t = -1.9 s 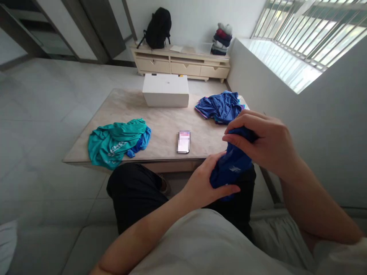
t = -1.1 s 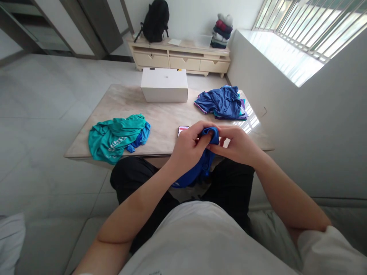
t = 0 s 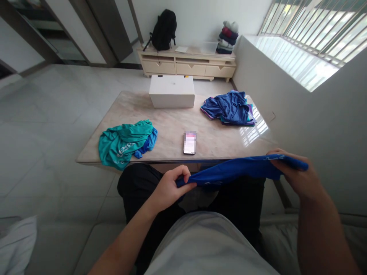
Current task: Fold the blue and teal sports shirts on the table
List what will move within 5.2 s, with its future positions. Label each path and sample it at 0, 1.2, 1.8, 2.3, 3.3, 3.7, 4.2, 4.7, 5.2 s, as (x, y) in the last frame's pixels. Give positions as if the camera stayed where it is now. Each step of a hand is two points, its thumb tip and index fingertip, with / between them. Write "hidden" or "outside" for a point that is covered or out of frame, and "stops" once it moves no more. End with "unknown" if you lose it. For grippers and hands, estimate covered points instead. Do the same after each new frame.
blue marathon sports shirt: (238, 170) (213, 170) (234, 138) (219, 167) (206, 186) (201, 192) (205, 187) (200, 177) (202, 173)
left hand: (196, 183)/(185, 183) (183, 169)/(184, 172) (200, 111)/(193, 122) (215, 139)/(216, 136) (217, 171)/(221, 164) (216, 180)/(220, 173) (206, 170)/(215, 172) (197, 160)/(208, 161) (193, 154)/(201, 152)

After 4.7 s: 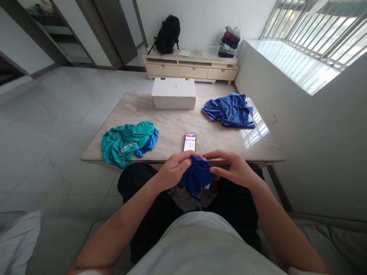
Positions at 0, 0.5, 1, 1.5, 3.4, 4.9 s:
blue marathon sports shirt: (196, 176) (198, 172) (213, 158) (218, 159) outside (222, 132)
left hand: (193, 160)/(204, 161) (190, 154)/(199, 152) (205, 158)/(201, 153) (199, 150)/(202, 149) outside (210, 123)/(209, 116)
right hand: (210, 171)/(204, 161) (214, 157)/(213, 156) (221, 133)/(218, 127) (228, 131)/(223, 124) unknown

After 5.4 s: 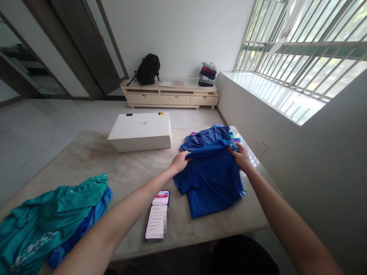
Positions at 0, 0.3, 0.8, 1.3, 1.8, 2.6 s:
blue marathon sports shirt: (211, 178) (215, 145) (210, 150) (214, 156) stops
teal sports shirt: (49, 222) (49, 222) (49, 222) (49, 222) (40, 230) (29, 254)
left hand: (191, 158)/(193, 156) (201, 130)/(199, 122) (182, 165)/(181, 155) (76, 225)/(74, 211) (62, 226)/(65, 221) (86, 202)/(84, 199)
right hand: (228, 147)/(230, 147) (230, 123)/(234, 120) (219, 144)/(222, 139) (224, 212)/(222, 206) (235, 212)/(231, 208) (165, 215)/(163, 208)

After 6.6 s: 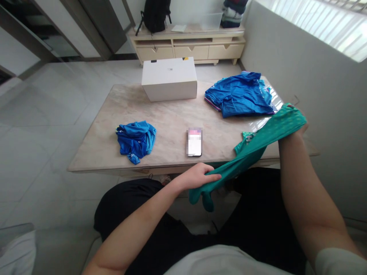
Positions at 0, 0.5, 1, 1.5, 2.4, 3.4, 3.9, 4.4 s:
teal sports shirt: (248, 154) (232, 156) (205, 148) (229, 153) (261, 218) (298, 176) (313, 184) (332, 169)
left hand: (224, 179)/(215, 184) (195, 167)/(191, 170) (141, 122)/(146, 128) (132, 120)/(130, 114) outside (226, 211)/(224, 185) (227, 203)/(226, 196) (217, 224)/(216, 210)

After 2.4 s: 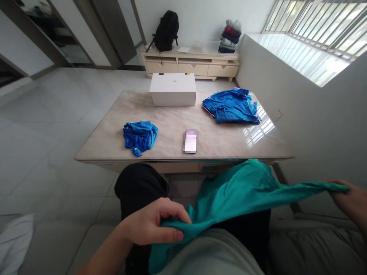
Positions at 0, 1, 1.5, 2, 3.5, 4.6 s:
teal sports shirt: (238, 195) (249, 146) (266, 159) (281, 152) (218, 159) (204, 186)
left hand: (183, 238)/(187, 233) (210, 183)/(211, 168) (211, 176)/(212, 175) (203, 196)/(204, 190) (183, 120)/(192, 123) (213, 153)/(207, 148)
right hand: (324, 186)/(323, 185) (280, 114)/(279, 114) unknown

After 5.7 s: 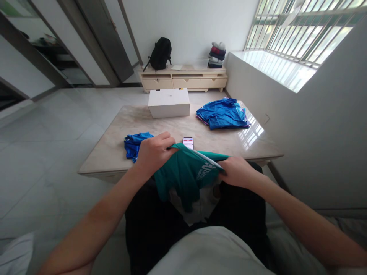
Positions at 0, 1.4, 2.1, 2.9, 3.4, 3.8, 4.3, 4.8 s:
teal sports shirt: (186, 173) (193, 153) (187, 162) (206, 208) (195, 179) (196, 163) (205, 148) (193, 157)
left hand: (178, 144)/(172, 151) (147, 135)/(142, 131) (131, 136)/(127, 131) (196, 149)/(198, 154) (204, 142)/(200, 140) (195, 130)/(200, 122) (190, 116)/(198, 106) (194, 124)/(204, 110)
right hand: (220, 173)/(221, 174) (240, 127)/(243, 129) (252, 129)/(240, 123) (212, 150)/(212, 158) (200, 140)/(199, 126) (199, 163)/(207, 122) (228, 113)/(221, 115) (204, 153)/(202, 130)

